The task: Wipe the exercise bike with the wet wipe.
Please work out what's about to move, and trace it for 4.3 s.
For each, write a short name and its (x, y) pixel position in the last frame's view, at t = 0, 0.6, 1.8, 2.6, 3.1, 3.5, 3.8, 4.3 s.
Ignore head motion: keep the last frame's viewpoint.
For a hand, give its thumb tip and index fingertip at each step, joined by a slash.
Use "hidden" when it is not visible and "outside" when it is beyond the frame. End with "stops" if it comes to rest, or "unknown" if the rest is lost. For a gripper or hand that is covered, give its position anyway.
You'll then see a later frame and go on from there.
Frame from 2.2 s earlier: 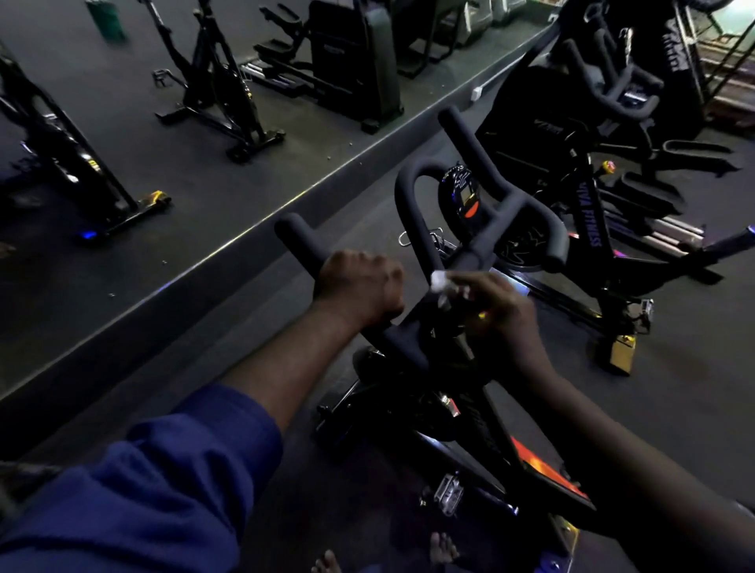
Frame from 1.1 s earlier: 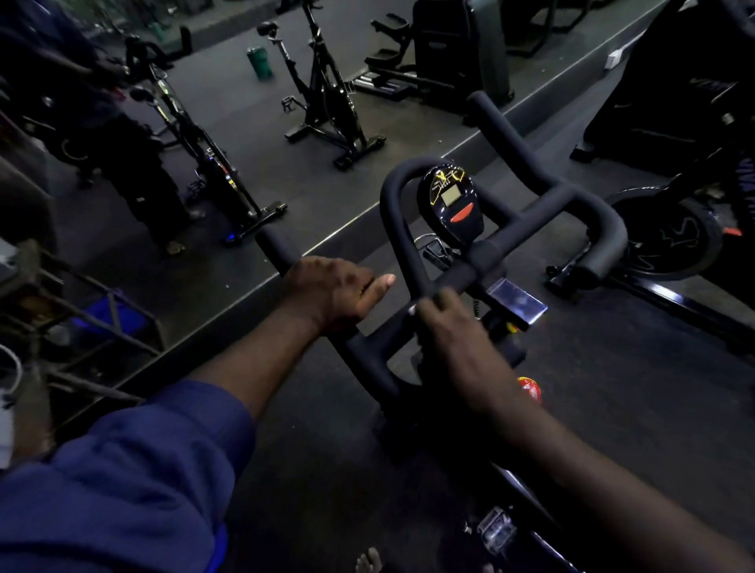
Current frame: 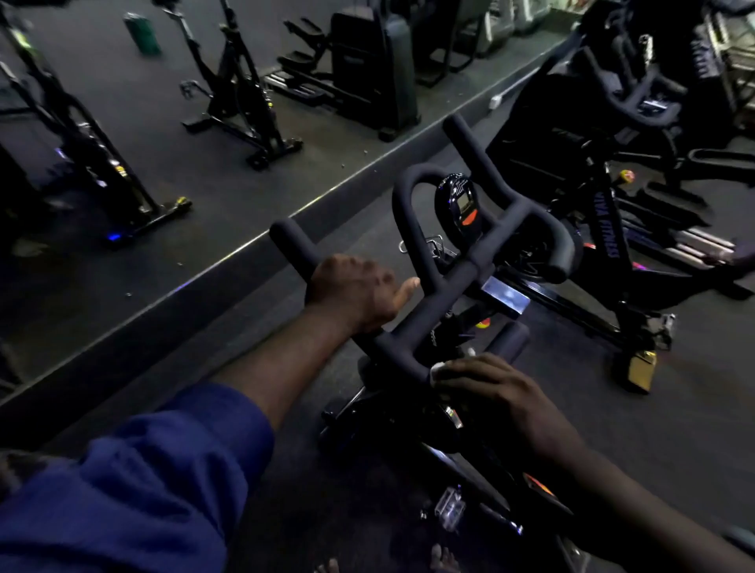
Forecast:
white wet wipe: (439, 370) (486, 346) (535, 343) (452, 338) (434, 271) (421, 226) (430, 245) (402, 196)
left hand: (419, 281)/(379, 280) (428, 296)/(415, 299) (437, 317)/(436, 304) (442, 299)/(432, 288) (439, 291)/(420, 297) (401, 242)/(388, 248) (383, 222)/(373, 223) (371, 227)/(384, 185)
right hand: (438, 390)/(427, 368) (479, 380)/(474, 356) (524, 353)/(526, 346) (444, 383)/(439, 362) (509, 316)/(484, 298) (430, 256)/(418, 242) (427, 258)/(417, 252) (409, 222)/(398, 213)

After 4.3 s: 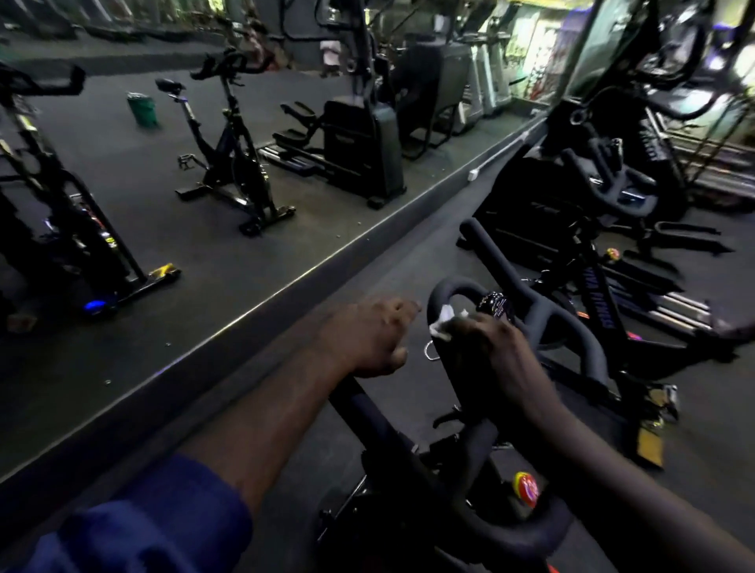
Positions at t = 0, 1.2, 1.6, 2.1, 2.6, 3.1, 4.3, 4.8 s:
white wet wipe: (445, 323) (439, 286) (446, 281) (498, 378) (506, 405) (549, 280) (506, 293) (511, 299)
left hand: (407, 348)/(417, 301) (397, 338)/(405, 313) (396, 335)/(402, 315) (452, 258)/(449, 283) (459, 262)/(437, 293) (471, 267)/(442, 299) stops
right hand: (453, 349)/(442, 341) (443, 305)/(444, 302) (441, 319)/(437, 309) (506, 406)/(514, 395) (519, 417)/(506, 408) (548, 300)/(538, 286) (509, 304)/(506, 287) (508, 305)/(511, 298)

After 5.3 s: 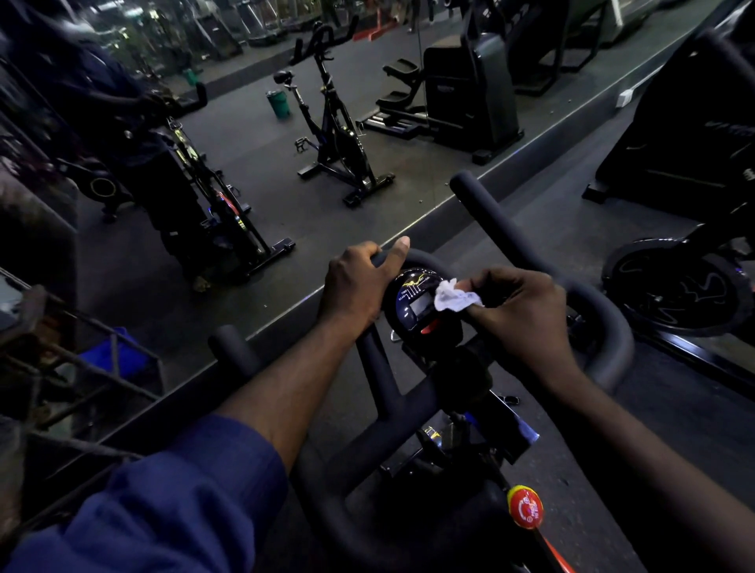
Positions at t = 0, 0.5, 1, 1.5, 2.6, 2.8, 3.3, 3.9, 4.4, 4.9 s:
white wet wipe: (454, 297) (383, 287) (440, 354) (421, 301) (387, 315) (421, 266) (388, 320) (458, 338) (446, 350) (448, 361)
left hand: (405, 236)/(377, 275) (407, 238)/(372, 277) (404, 237)/(381, 275) (402, 237)/(377, 277) (390, 229)/(382, 277) (388, 227)/(376, 279) (388, 229)/(383, 278) (395, 230)/(386, 273) (397, 240)/(374, 283) (394, 249)/(376, 286)
right hand: (453, 308)/(451, 300) (402, 303)/(392, 280) (456, 364)/(451, 332) (431, 316)/(433, 296) (397, 315)/(387, 295) (435, 277)/(423, 256) (398, 320)/(376, 295) (469, 358)/(462, 335) (460, 370)/(449, 343) (462, 387)/(451, 364)

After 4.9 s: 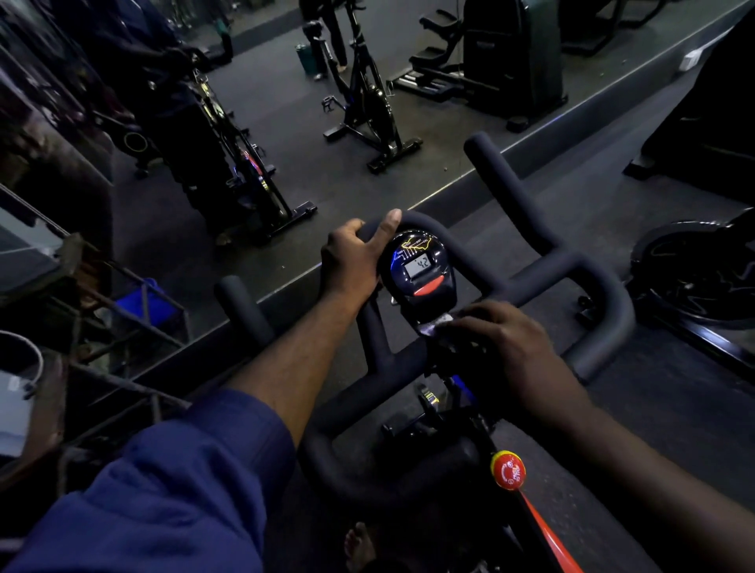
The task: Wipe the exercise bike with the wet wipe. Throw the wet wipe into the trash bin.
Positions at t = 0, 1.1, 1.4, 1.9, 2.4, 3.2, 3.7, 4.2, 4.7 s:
white wet wipe: (436, 324) (472, 299) (481, 293) (445, 324) (397, 330) (489, 357) outside hidden hidden
left hand: (396, 211)/(375, 247) (368, 205)/(376, 246) (367, 213)/(373, 247) (373, 322)/(370, 330) (369, 353)/(363, 355) (463, 326)/(469, 340) outside outside unknown
right hand: (448, 350)/(439, 327) (448, 245)/(445, 248) (509, 320)/(486, 305) (444, 370)/(438, 344) (424, 361)/(413, 343) (505, 367)/(510, 366) outside unknown

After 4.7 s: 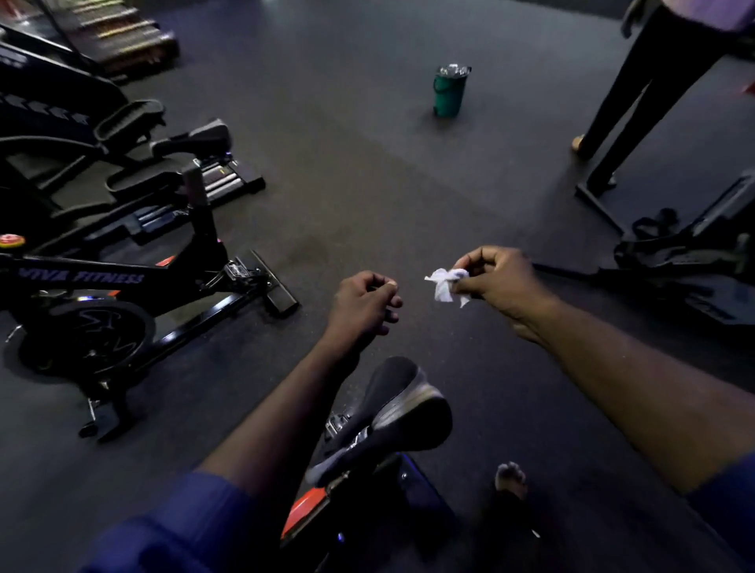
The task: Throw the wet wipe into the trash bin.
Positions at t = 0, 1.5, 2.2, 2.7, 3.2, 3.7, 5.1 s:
white wet wipe: (448, 285) (467, 12) outside outside outside outside outside
left hand: (394, 283)/(398, 285) (432, 8)/(432, 11) outside outside outside outside outside
right hand: (454, 285)/(461, 271) (464, 12)/(464, 14) outside outside outside outside outside

